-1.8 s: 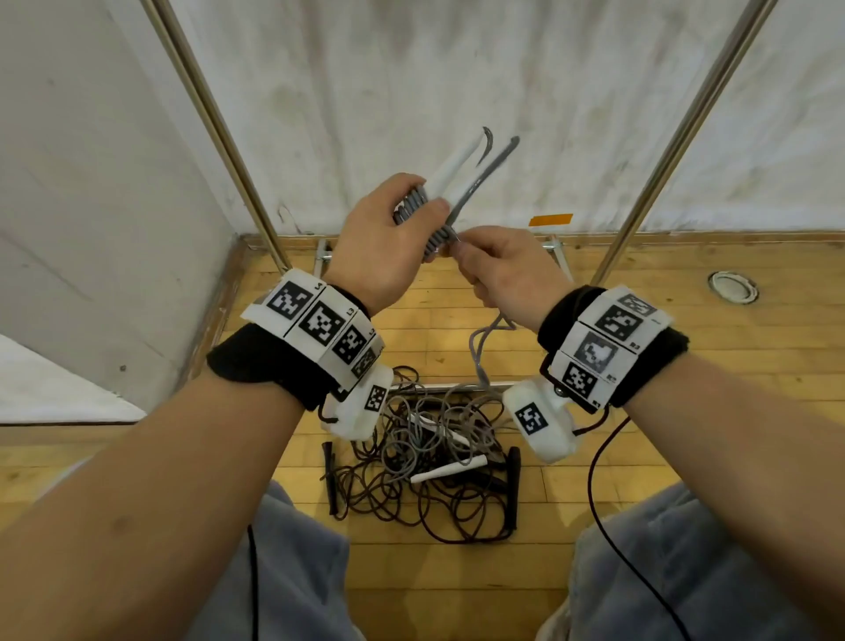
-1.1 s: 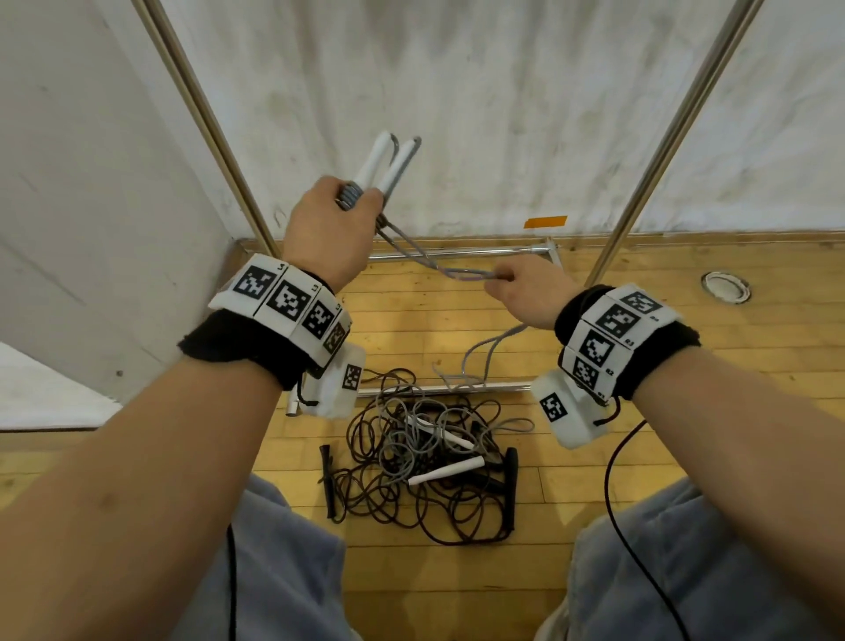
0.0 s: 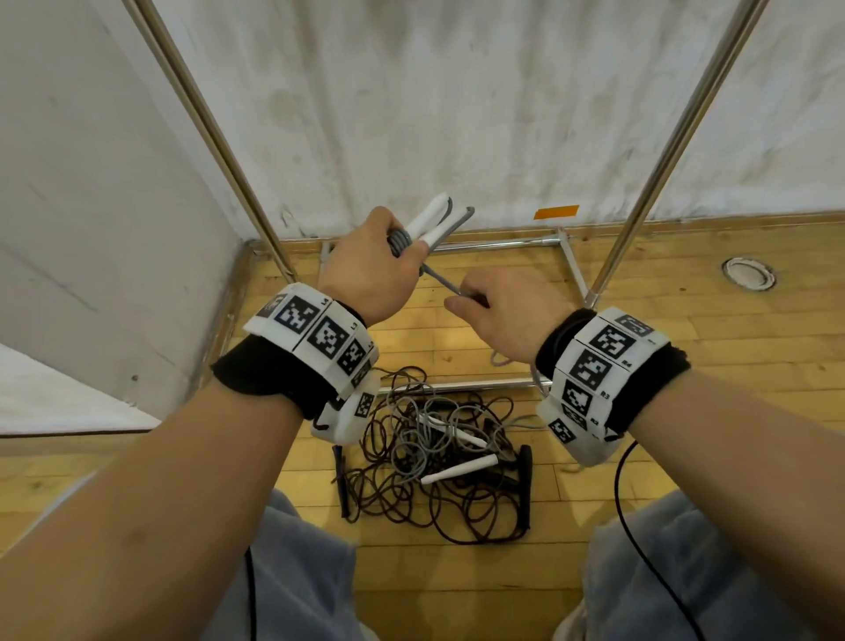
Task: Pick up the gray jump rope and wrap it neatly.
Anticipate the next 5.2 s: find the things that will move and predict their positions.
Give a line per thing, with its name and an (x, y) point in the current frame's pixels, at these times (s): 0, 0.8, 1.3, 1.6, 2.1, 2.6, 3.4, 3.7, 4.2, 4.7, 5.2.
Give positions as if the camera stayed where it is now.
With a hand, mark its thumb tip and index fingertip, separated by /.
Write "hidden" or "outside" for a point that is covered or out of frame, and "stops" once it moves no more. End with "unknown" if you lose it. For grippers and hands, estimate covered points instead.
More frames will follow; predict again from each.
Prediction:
gray jump rope with white handles: (405, 239) (454, 298) (468, 289) (444, 222) (450, 220) (413, 192) (408, 246) (455, 299) (474, 297) (429, 217) (437, 224)
left hand: (424, 232)/(400, 236) (483, 315)/(457, 299) (497, 303)/(486, 295) (480, 224)/(452, 215) (478, 212)/(466, 202) (430, 174)/(425, 182) (420, 250)/(408, 225) (461, 312)/(452, 296) (502, 306)/(482, 306) (446, 193)/(432, 215) (452, 198)/(448, 205)
right hand: (446, 294)/(472, 314) (461, 260)/(473, 275) (494, 236)/(509, 270) (474, 232)/(472, 251) (467, 256)/(455, 262) (465, 239)/(461, 256) (454, 268)/(474, 287) (471, 250)/(479, 267) (489, 227)/(517, 262) (467, 229)/(462, 254) (454, 271)/(459, 283)

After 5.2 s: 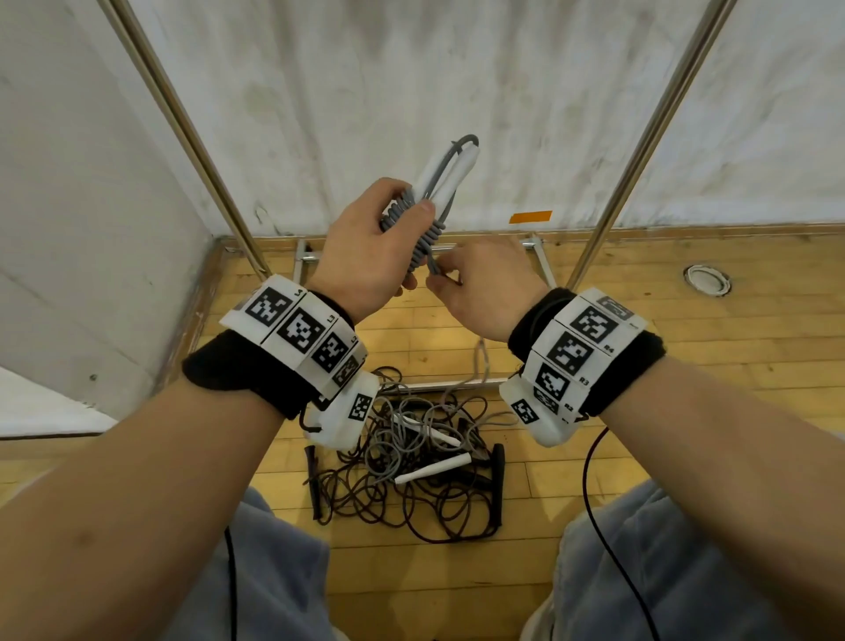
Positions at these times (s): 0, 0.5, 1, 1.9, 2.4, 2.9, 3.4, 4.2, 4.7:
gray jump rope with white handles: (412, 222) (383, 212) (381, 245) (449, 298) (429, 237) (407, 203) (391, 243) (446, 290) (446, 288)
left hand: (426, 196)/(423, 203) (411, 203)/(396, 195) (396, 246)/(382, 224) (480, 325)/(442, 311) (470, 247)/(438, 226) (442, 203)/(418, 178) (413, 250)/(391, 222) (481, 310)/(467, 279) (479, 309)/(452, 305)
right hand: (428, 269)/(433, 281) (425, 274)/(423, 281) (433, 286)/(452, 302) (453, 236)/(464, 258) (469, 230)/(471, 251) (434, 236)/(424, 253) (431, 272)/(453, 291) (442, 254)/(460, 262) (446, 243)/(463, 262)

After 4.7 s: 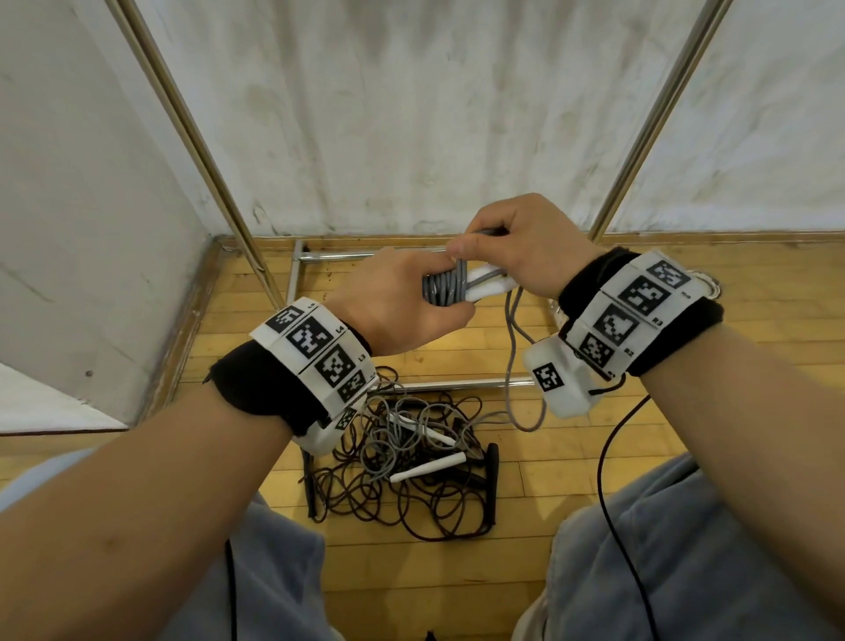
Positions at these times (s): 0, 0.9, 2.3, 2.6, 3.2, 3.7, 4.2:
gray jump rope with white handles: (444, 286) (412, 234) (437, 305) (436, 279) (418, 236) (401, 250) (404, 292)
left hand: (476, 306)/(450, 302) (442, 233)/(425, 220) (471, 317)/(444, 312) (474, 293)/(467, 277) (455, 236)/(429, 233) (426, 254)/(415, 222) (415, 301)/(403, 295)
right hand: (444, 241)/(461, 260) (433, 263)/(422, 277) (432, 286)/(458, 289) (448, 230)/(463, 249) (442, 254)/(435, 273) (430, 262)/(431, 291) (427, 290)/(435, 301)

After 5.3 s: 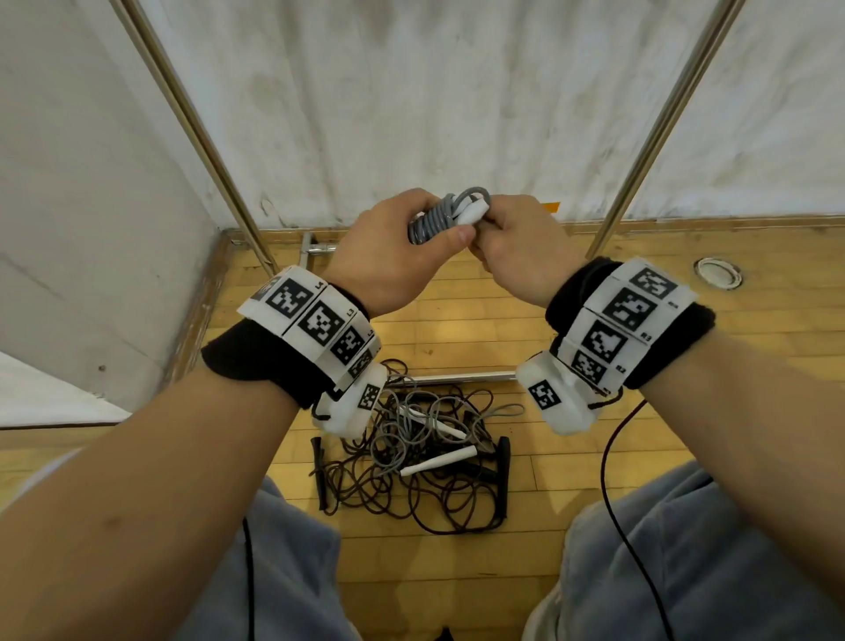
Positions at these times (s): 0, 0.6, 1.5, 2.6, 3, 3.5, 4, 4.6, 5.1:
gray jump rope with white handles: (430, 222) (407, 195) (412, 225) (432, 250) (425, 243) (423, 222) (428, 230) (424, 262) (422, 264)
left hand: (472, 220)/(453, 222) (446, 172)/(429, 197) (437, 208)/(423, 191) (447, 203)/(428, 194) (437, 196)/(422, 175) (436, 201)/(422, 193) (457, 232)/(429, 194) (461, 230)/(444, 207) (455, 220)/(437, 203)
right hand: (474, 223)/(471, 244) (463, 208)/(453, 239) (451, 219)/(435, 241) (475, 215)/(444, 218) (466, 206)/(452, 206) (457, 210)/(443, 215) (446, 204)/(444, 229) (456, 219)/(461, 214) (446, 235)/(455, 220)

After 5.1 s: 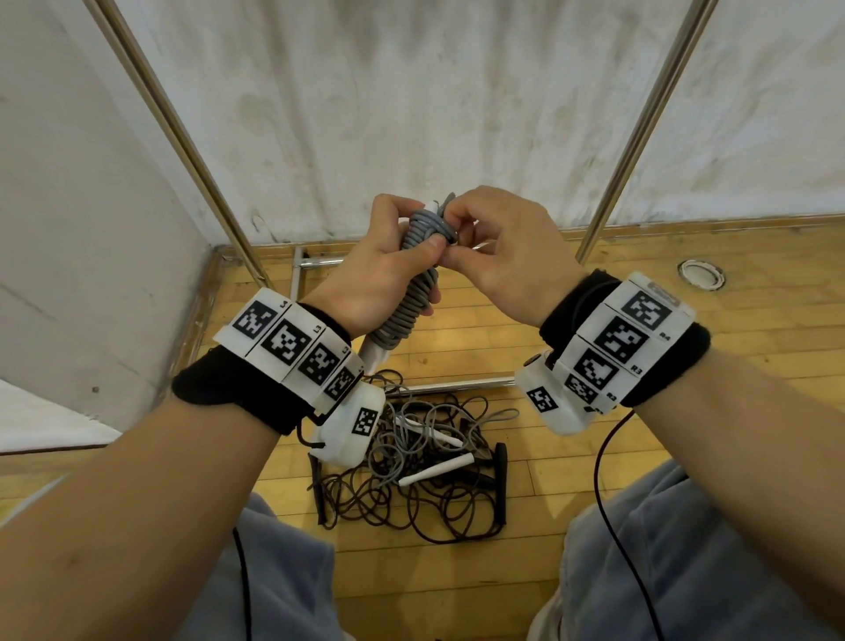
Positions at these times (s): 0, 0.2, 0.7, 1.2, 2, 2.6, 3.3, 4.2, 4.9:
gray jump rope with white handles: (413, 278) (416, 277) (418, 278) (425, 277) (423, 282) (432, 234) (434, 272) (415, 273) (415, 277)
left hand: (443, 234)/(425, 219) (432, 227)/(422, 213) (415, 200)/(425, 220) (423, 213)/(432, 227) (421, 208)/(420, 212) (436, 211)/(427, 213) (434, 209)/(431, 214) (450, 234)/(445, 222) (461, 215)/(444, 234)
right hand: (435, 249)/(444, 235) (437, 246)/(447, 237) (437, 248)/(441, 245) (434, 255)/(445, 249) (448, 238)/(451, 239) (445, 227)/(441, 247) (466, 222)/(464, 231) (464, 215)/(450, 231) (471, 188)/(458, 216)

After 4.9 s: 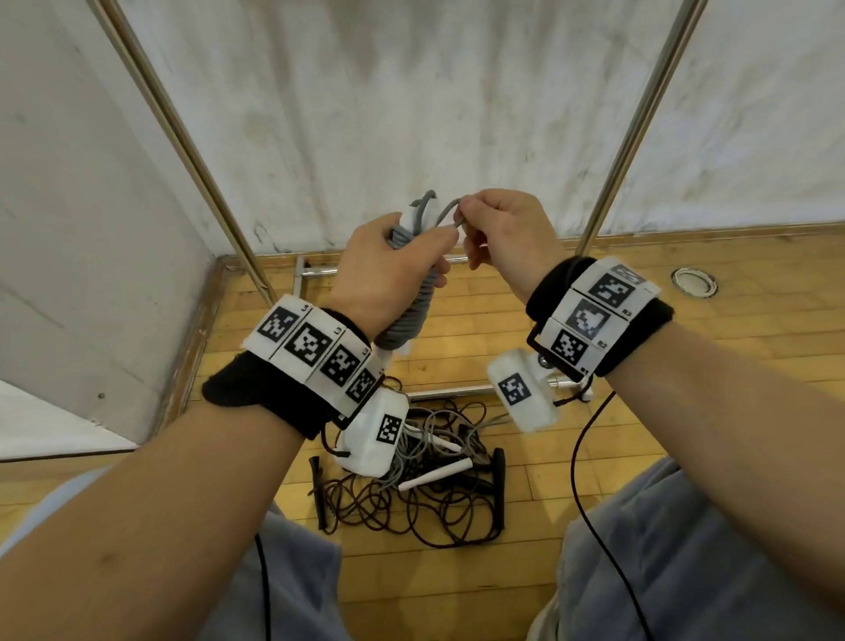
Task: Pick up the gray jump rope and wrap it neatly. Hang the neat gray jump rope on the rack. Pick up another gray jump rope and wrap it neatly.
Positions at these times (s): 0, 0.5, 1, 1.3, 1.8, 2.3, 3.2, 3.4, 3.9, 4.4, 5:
gray jump rope with white handles: (413, 284) (396, 271) outside outside outside outside hidden hidden hidden hidden hidden
gray jump rope with white handles: (426, 443) (426, 443) (426, 443) (426, 443) (426, 443) (426, 443) (426, 443) (426, 443) (425, 442) (417, 422) (414, 411)
left hand: (455, 226)/(440, 244) (433, 204)/(429, 213) outside outside unknown
right hand: (465, 202)/(453, 227) (446, 169)/(437, 196) outside outside unknown

